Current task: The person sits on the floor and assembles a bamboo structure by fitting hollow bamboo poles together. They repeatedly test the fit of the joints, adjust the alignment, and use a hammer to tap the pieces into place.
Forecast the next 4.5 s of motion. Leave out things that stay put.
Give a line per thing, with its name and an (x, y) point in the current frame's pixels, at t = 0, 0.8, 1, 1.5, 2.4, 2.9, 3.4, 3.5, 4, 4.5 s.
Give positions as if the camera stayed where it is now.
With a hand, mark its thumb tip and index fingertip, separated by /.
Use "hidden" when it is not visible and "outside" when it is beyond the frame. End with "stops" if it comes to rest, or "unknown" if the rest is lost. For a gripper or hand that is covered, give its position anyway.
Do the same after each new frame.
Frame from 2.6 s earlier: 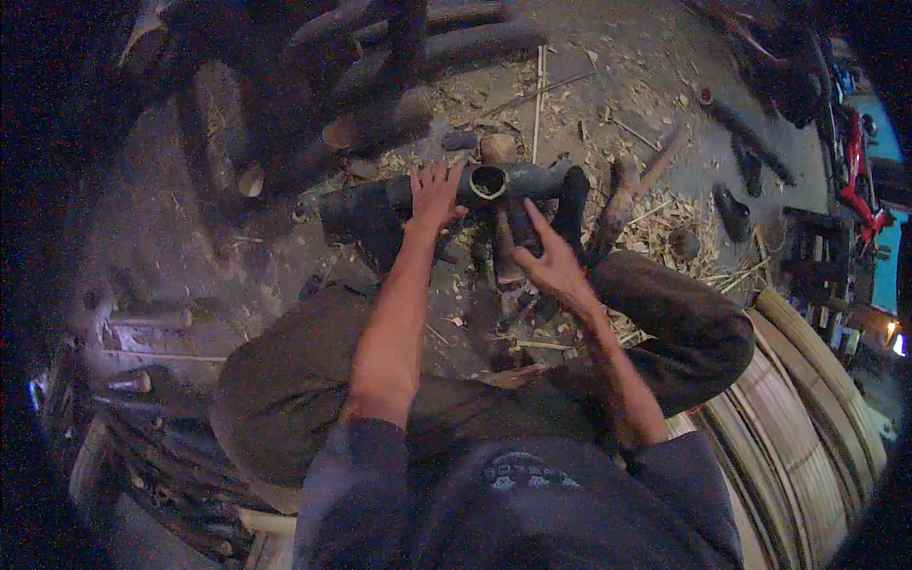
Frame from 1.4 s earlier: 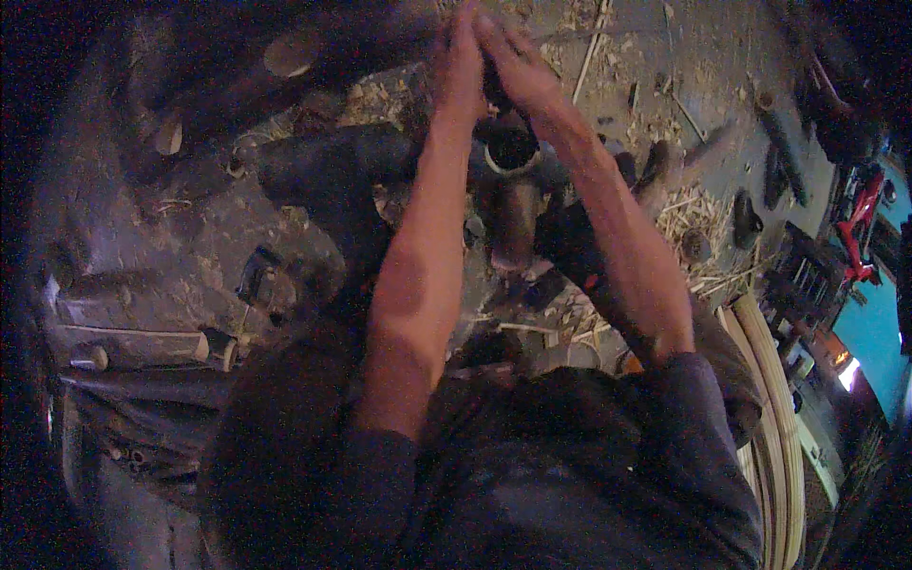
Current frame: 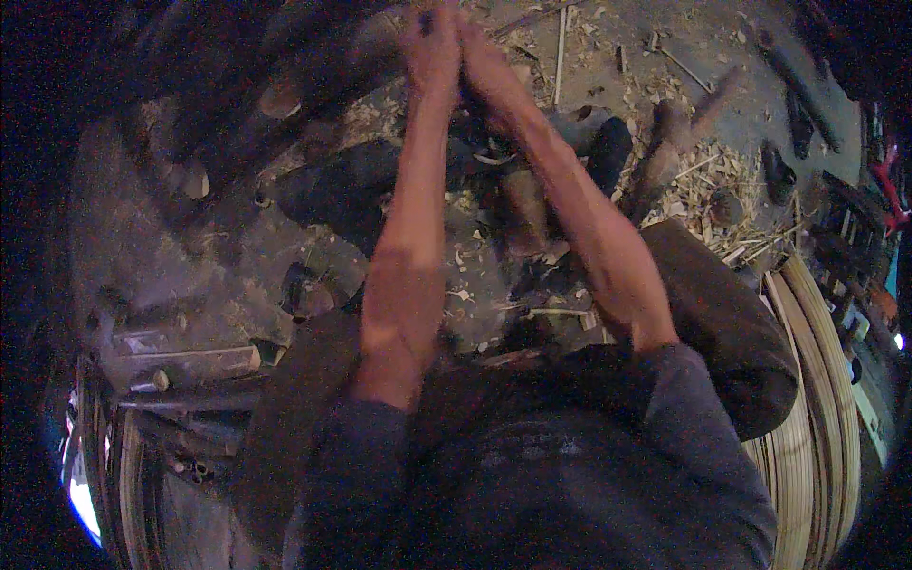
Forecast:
carving knife with a thick dark handle: (467, 88) (401, 134) (470, 72) (420, 93) (483, 71) (588, 150) (452, 81) (388, 141) (539, 75) (557, 99)
left hand: (440, 7)/(442, 7) (373, 93)/(378, 86) (469, 22)/(478, 19) (377, 76)/(389, 70) (449, 5)/(443, 8) (658, 134)/(654, 114) (412, 49)/(405, 48) (368, 117)/(372, 111) (574, 27)/(582, 21) (515, 62)/(511, 86)
right hand: (458, 23)/(449, 26) (398, 109)/(387, 95) (468, 48)/(476, 39) (398, 99)/(396, 69) (477, 28)/(462, 28) (636, 132)/(622, 101) (442, 64)/(436, 66) (412, 110)/(412, 103) (558, 40)/(573, 31) (589, 112)/(638, 98)

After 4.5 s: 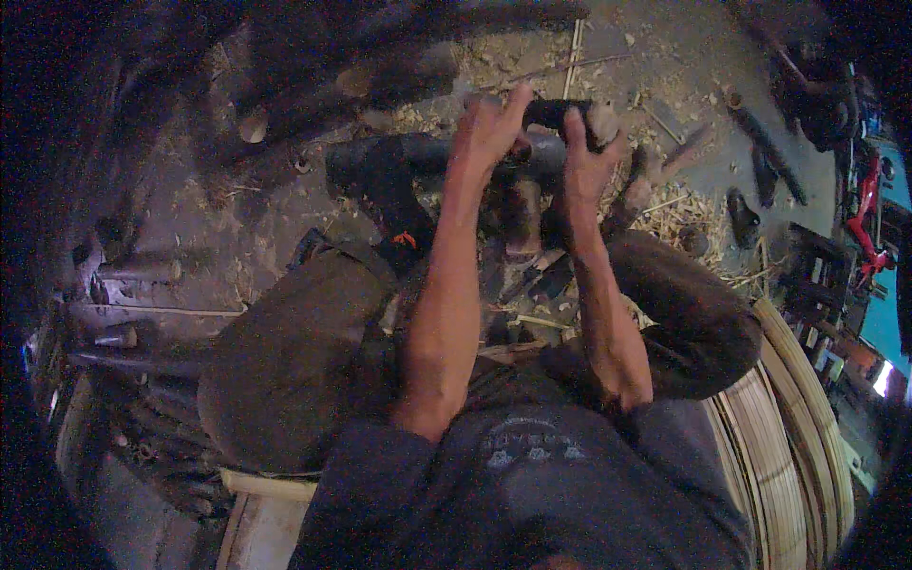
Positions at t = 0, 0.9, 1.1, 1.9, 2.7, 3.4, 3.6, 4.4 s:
carving knife with a thick dark handle: (550, 115) (520, 187) (539, 184) (521, 202) (566, 170) (515, 194) (468, 201) (457, 194)
left hand: (526, 85)/(518, 108) (538, 183)/(513, 184) (550, 170)/(539, 181) (553, 185)/(520, 193) (555, 136)/(547, 165) (522, 171)/(488, 183) (505, 168)/(470, 175) (491, 157)/(460, 164)
right hand: (571, 120)/(606, 121) (499, 199)/(527, 168) (535, 202)/(541, 166) (513, 197)/(516, 188) (554, 184)/(546, 156) (502, 208)/(499, 172) (460, 188)/(468, 164) (448, 166)/(479, 148)

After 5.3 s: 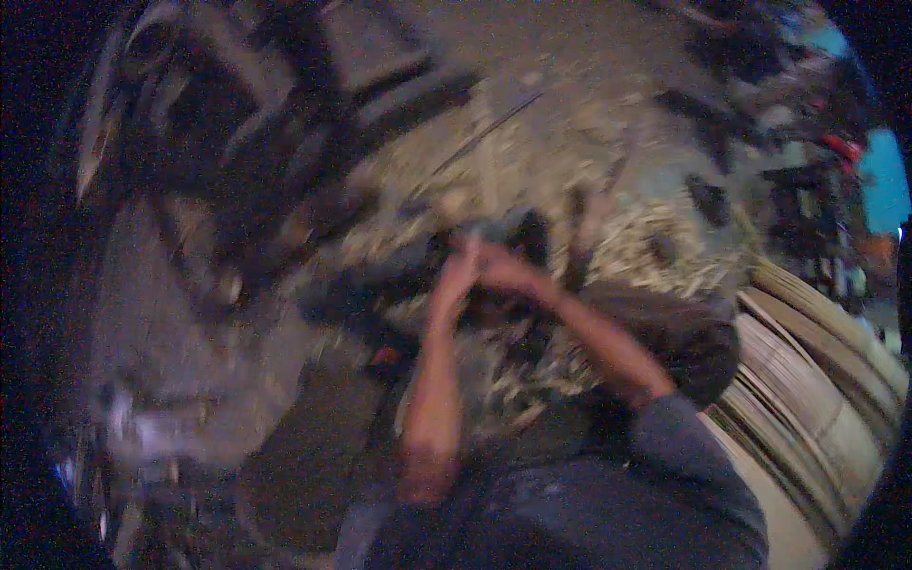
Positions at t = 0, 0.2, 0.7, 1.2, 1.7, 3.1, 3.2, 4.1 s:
carving knife with a thick dark handle: (482, 268) (405, 309) (426, 318) (473, 149) (378, 225) (453, 219) (463, 225) (376, 260)
left hand: (456, 242)/(462, 255) (407, 276)/(398, 277) (353, 266)/(357, 269) (345, 230)/(355, 232) (324, 201)/(350, 189) (461, 156)/(472, 161) (490, 176)/(496, 174) (319, 231)/(327, 227)
right hand: (450, 280)/(439, 256) (394, 294)/(407, 266) (413, 326)/(415, 284) (483, 160)/(499, 90) (351, 198)/(357, 208) (457, 177)/(453, 179) (476, 190)/(470, 186) (341, 239)/(341, 235)

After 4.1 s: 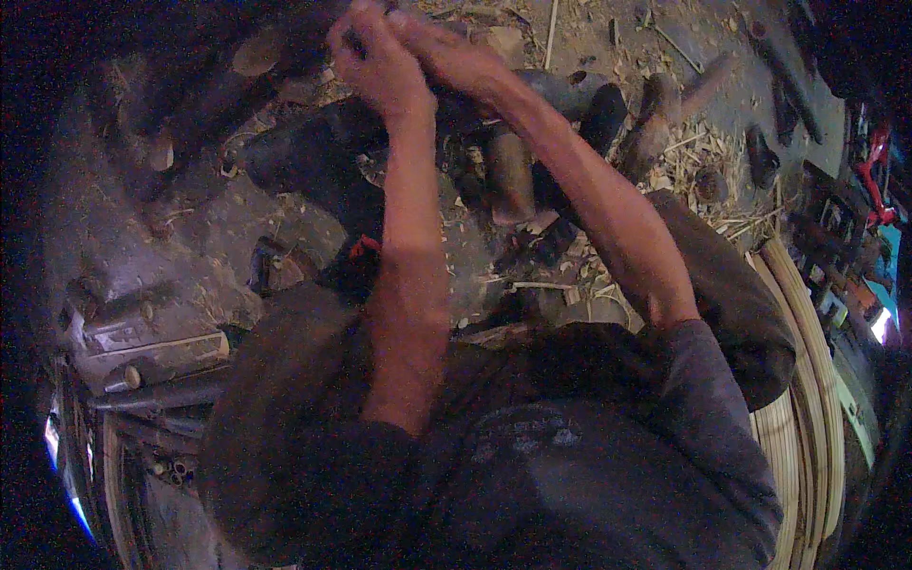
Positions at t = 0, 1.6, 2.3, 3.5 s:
carving knife with a thick dark handle: (430, 78) (417, 87) (550, 142) (535, 137)
left hand: (358, 16)/(368, 16) (349, 79)/(345, 82) (580, 159)/(520, 131) (561, 112)/(540, 133)
right hand: (390, 36)/(384, 31) (389, 75)/(388, 60) (511, 179)/(558, 129) (526, 161)/(534, 119)

